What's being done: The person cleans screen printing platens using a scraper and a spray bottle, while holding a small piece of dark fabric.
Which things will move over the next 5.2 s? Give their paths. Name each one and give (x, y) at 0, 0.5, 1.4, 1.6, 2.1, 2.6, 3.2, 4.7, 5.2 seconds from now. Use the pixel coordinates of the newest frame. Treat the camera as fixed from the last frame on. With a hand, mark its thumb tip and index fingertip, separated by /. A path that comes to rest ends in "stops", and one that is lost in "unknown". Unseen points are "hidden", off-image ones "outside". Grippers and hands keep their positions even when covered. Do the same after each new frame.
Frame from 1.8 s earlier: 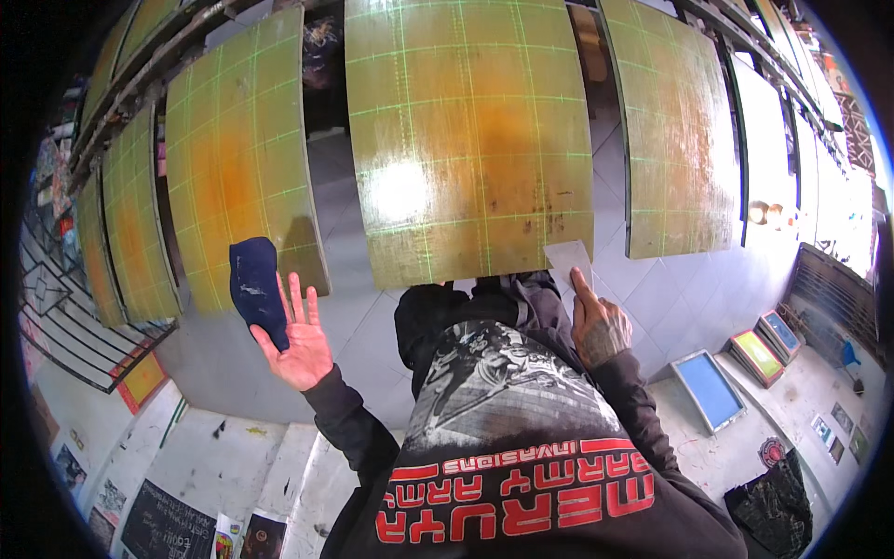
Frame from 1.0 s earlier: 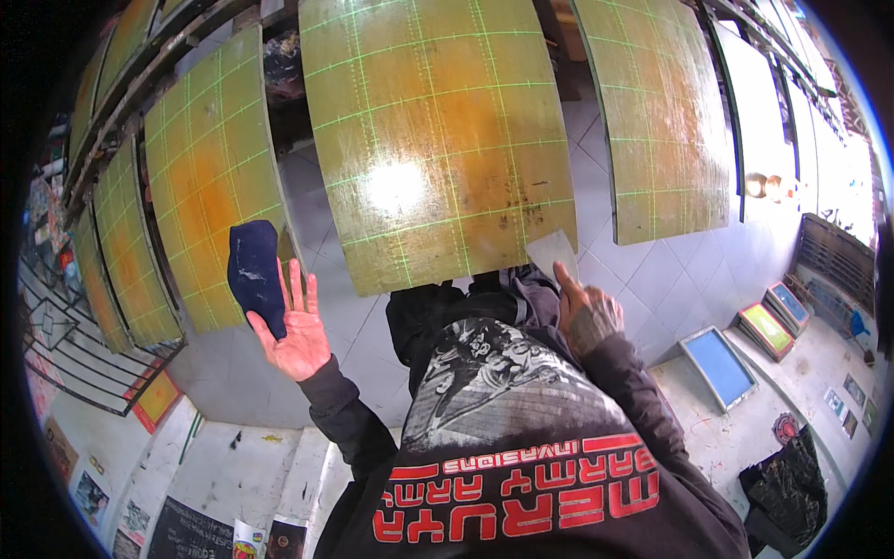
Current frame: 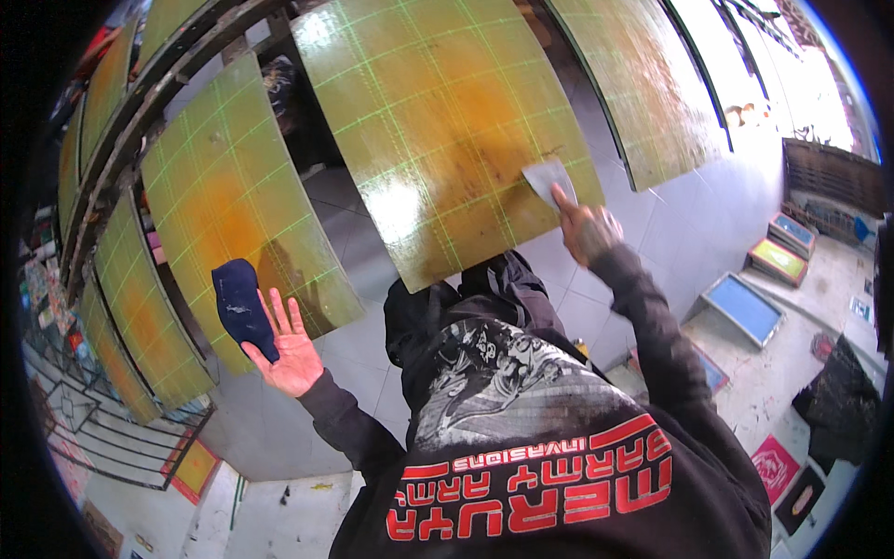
dark navy fabric piece: (242, 306) (247, 296) (244, 299) (244, 296) (245, 289) (258, 313) (239, 287) (210, 237) (224, 237)
metal scraper with cream handle: (556, 190) (537, 196) (532, 246) (505, 230) (492, 219) (446, 247) (437, 238) (564, 160) (622, 182)
right hand: (568, 219)/(558, 189) (546, 221)/(533, 193) (541, 272)/(530, 244) (515, 259)/(506, 226) (504, 246)/(495, 215) (463, 278)/(447, 239) (448, 274)/(441, 228) (538, 159)/(545, 153) (621, 188)/(626, 183)

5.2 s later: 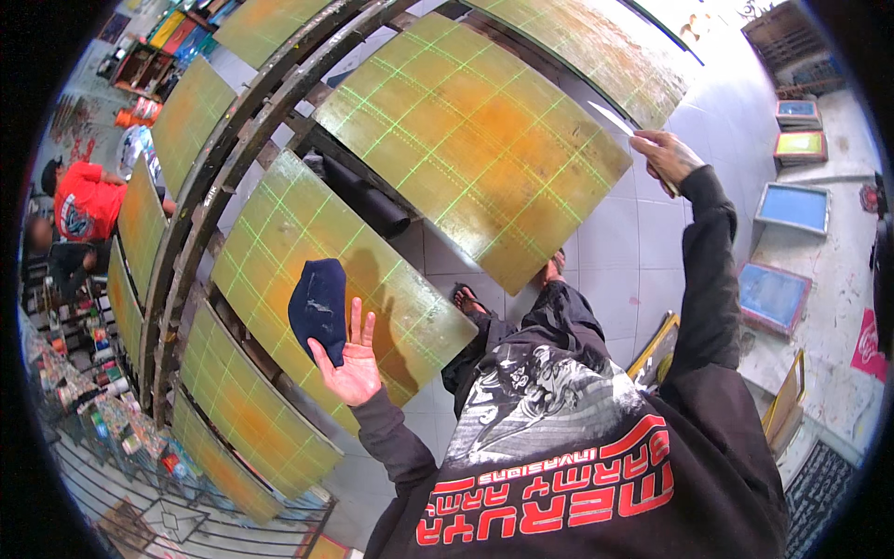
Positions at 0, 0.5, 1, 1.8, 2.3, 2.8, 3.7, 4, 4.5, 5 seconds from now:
dark navy fabric piece: (320, 309) (467, 261) (547, 291) (624, 215) (617, 192) (595, 191) (590, 186) (588, 186) (603, 215) (639, 233)
metal scraper with cream handle: (631, 136) (621, 115) (534, 93) (485, 126) (504, 111) (501, 103) (540, 128) (567, 145) (590, 154) (645, 199)
left hand: (307, 345)/(319, 307) (444, 293)/(450, 263) (545, 325)/(535, 301) (636, 232)/(628, 226) (628, 202)/(615, 198) (604, 202)/(602, 197) (599, 200)/(595, 194) (599, 197)/(590, 189) (617, 223)/(600, 219) (658, 237)/(644, 239)
right hand: (633, 139)/(635, 136) (644, 123)/(620, 93) (544, 71)/(517, 87) (468, 110)/(477, 141) (494, 93)/(492, 124) (506, 91)/(494, 118) (541, 110)/(527, 135) (559, 126)/(550, 153) (596, 132)/(572, 151) (641, 171)/(636, 194)

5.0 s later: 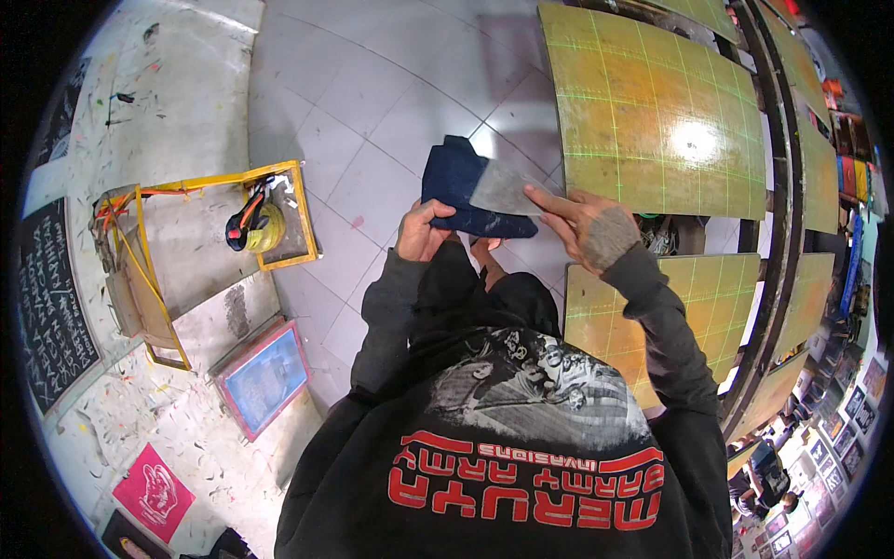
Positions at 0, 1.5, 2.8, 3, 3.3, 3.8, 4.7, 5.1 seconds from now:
dark navy fabric piece: (468, 190) (482, 196) (482, 201) (472, 187) (463, 136) (460, 88) (441, 97) (418, 104)
metal scraper with cream handle: (520, 196) (707, 166) (528, 240) (529, 236) (543, 197) (478, 132) (634, 244) (639, 224)
left hand: (447, 210)/(456, 193) (454, 196)/(465, 189) (463, 205)/(466, 206) (450, 193)/(467, 194) (434, 134)/(478, 150) (421, 96)/(477, 95) (389, 97)/(428, 88) (370, 110)/(401, 96)
right hand: (551, 216)/(535, 186) (716, 180)/(724, 160) (538, 252)/(558, 244) (525, 260)/(534, 256) (528, 222)/(542, 195) (478, 190)/(477, 136) (628, 258)/(637, 244) (637, 248)/(640, 230)

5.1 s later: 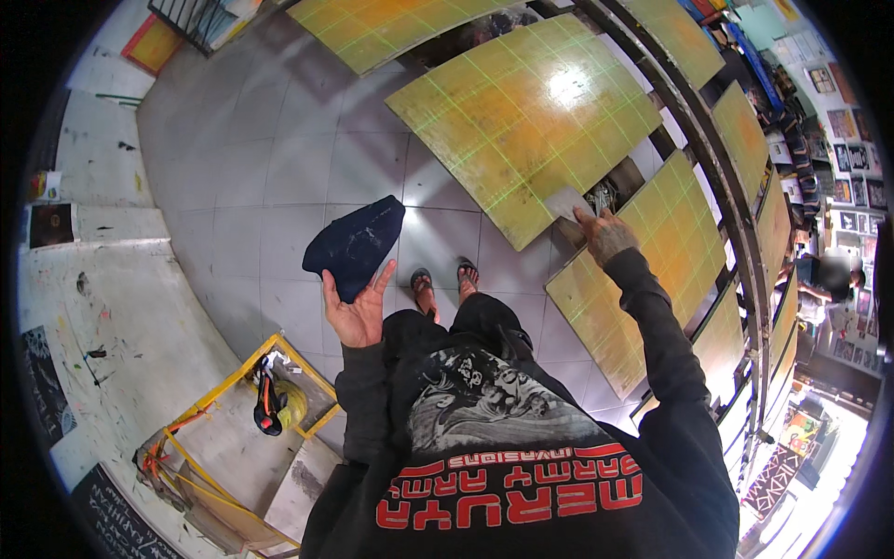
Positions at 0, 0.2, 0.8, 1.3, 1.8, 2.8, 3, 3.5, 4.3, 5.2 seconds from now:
dark navy fabric piece: (356, 245) (358, 248) (327, 362) (366, 274) (279, 252) (392, 282) (421, 289) (503, 303) (476, 304) (443, 303)
metal scraper with cream handle: (574, 208) (540, 160) (324, 239) (405, 297) (531, 304) (640, 349) (647, 337) (624, 302) (505, 339) (504, 335)
left hand: (324, 273)/(339, 246) (329, 282)/(340, 254) (327, 406)/(321, 382) (348, 314)/(366, 288) (251, 283)/(268, 257) (357, 275)/(385, 270) (390, 278)/(415, 273) (478, 294)/(496, 291) (446, 318)/(463, 304) (414, 331)/(427, 305)
right hand: (585, 228)/(578, 212) (561, 179)/(541, 160) (361, 255)/(330, 236) (436, 318)/(408, 302) (520, 337)/(533, 309) (642, 371)/(651, 345) (653, 359)/(656, 337) (639, 315)/(628, 295) (526, 360)/(509, 343) (525, 345)/(524, 357)

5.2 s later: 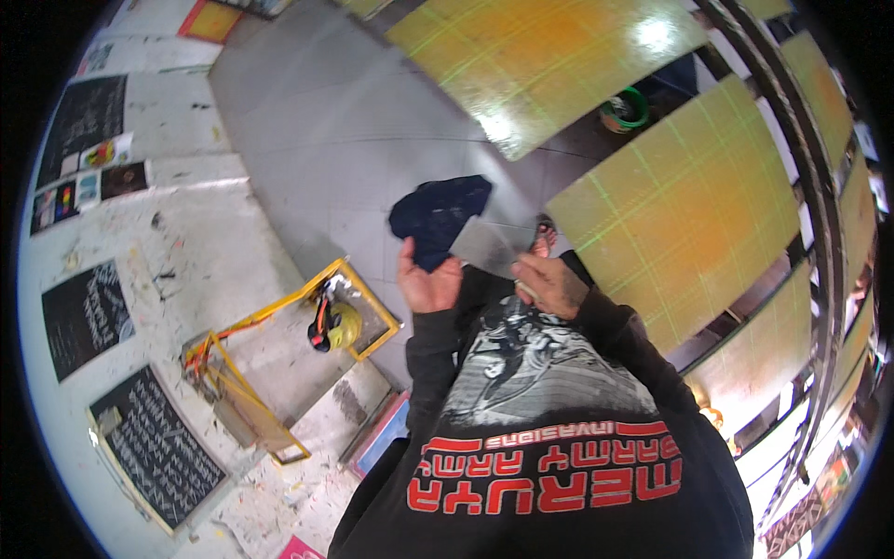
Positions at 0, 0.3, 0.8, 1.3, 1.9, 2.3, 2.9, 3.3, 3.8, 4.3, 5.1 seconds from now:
dark navy fabric piece: (437, 215) (394, 214) (426, 172) (547, 118) (665, 318) (660, 356) (705, 315) (695, 302) (675, 358) (682, 338) (628, 280)
metal scraper with cream handle: (497, 254) (560, 228) (603, 240) (634, 295) (623, 339) (612, 362) (661, 335) (653, 338) (636, 402) (641, 380) (589, 327)
orange spray bottle with white nozzle: (714, 419) (714, 419) (714, 419) (714, 419) (714, 419) (714, 419) (712, 422) (686, 429) (681, 433) (689, 447) (648, 423)
left hand: (406, 240)/(421, 216) (366, 244)/(377, 216) (386, 191)/(407, 167) (504, 101)/(536, 102) (632, 293)/(650, 313) (626, 330)/(637, 345) (674, 302)/(689, 308) (656, 311)/(671, 307) (628, 385)/(647, 385) (635, 363)/(654, 357) (578, 309)/(594, 296)
right hand: (518, 268)/(520, 283) (576, 269)/(574, 228) (596, 284)/(613, 248) (599, 330)/(644, 314) (586, 364)/(635, 358) (599, 433)/(643, 428) (706, 406)/(732, 424) (694, 418)/(706, 409) (688, 421)/(699, 411) (691, 438)/(713, 423) (656, 407)/(662, 403)

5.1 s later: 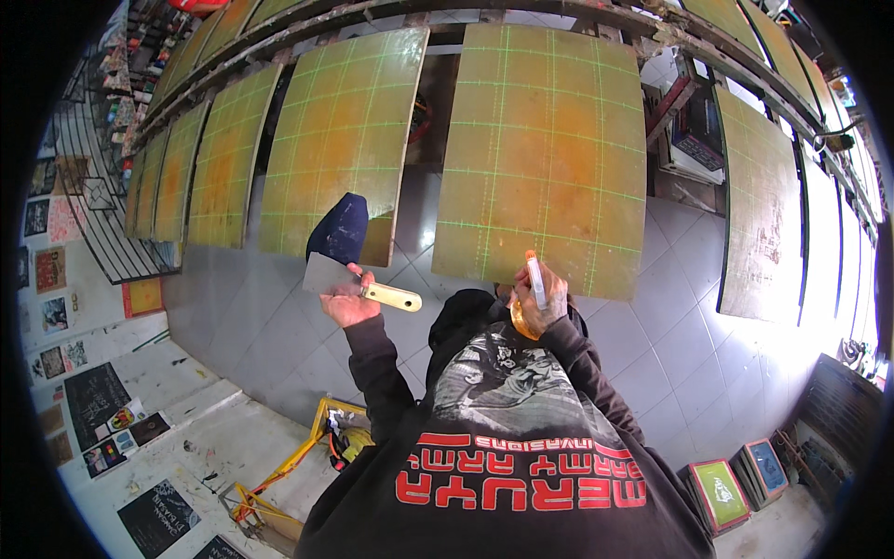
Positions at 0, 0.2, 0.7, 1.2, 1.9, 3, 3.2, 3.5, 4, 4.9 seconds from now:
dark navy fabric piece: (339, 232) (343, 230) (353, 218) (355, 200) stops
metal scraper with cream handle: (356, 285) (358, 283) (365, 274) (365, 258) stops
orange spray bottle with white nozzle: (529, 302) (521, 303) (589, 329) (605, 337) (580, 260) (579, 243) (578, 241) (576, 243) (537, 254) (617, 318)
left hand: (320, 281)/(326, 264) (322, 280)/(328, 263) (329, 267)/(338, 251) (328, 250)/(339, 233) (324, 258)/(333, 242) stops
right hand: (523, 282)/(522, 272) (512, 285)/(511, 279) (589, 316)/(588, 303) (610, 326)/(610, 312) (585, 239)/(586, 227) (589, 217)/(594, 205) (584, 214)/(589, 204) (583, 213)/(586, 203) (532, 229)/(532, 217) (618, 295)/(620, 286)

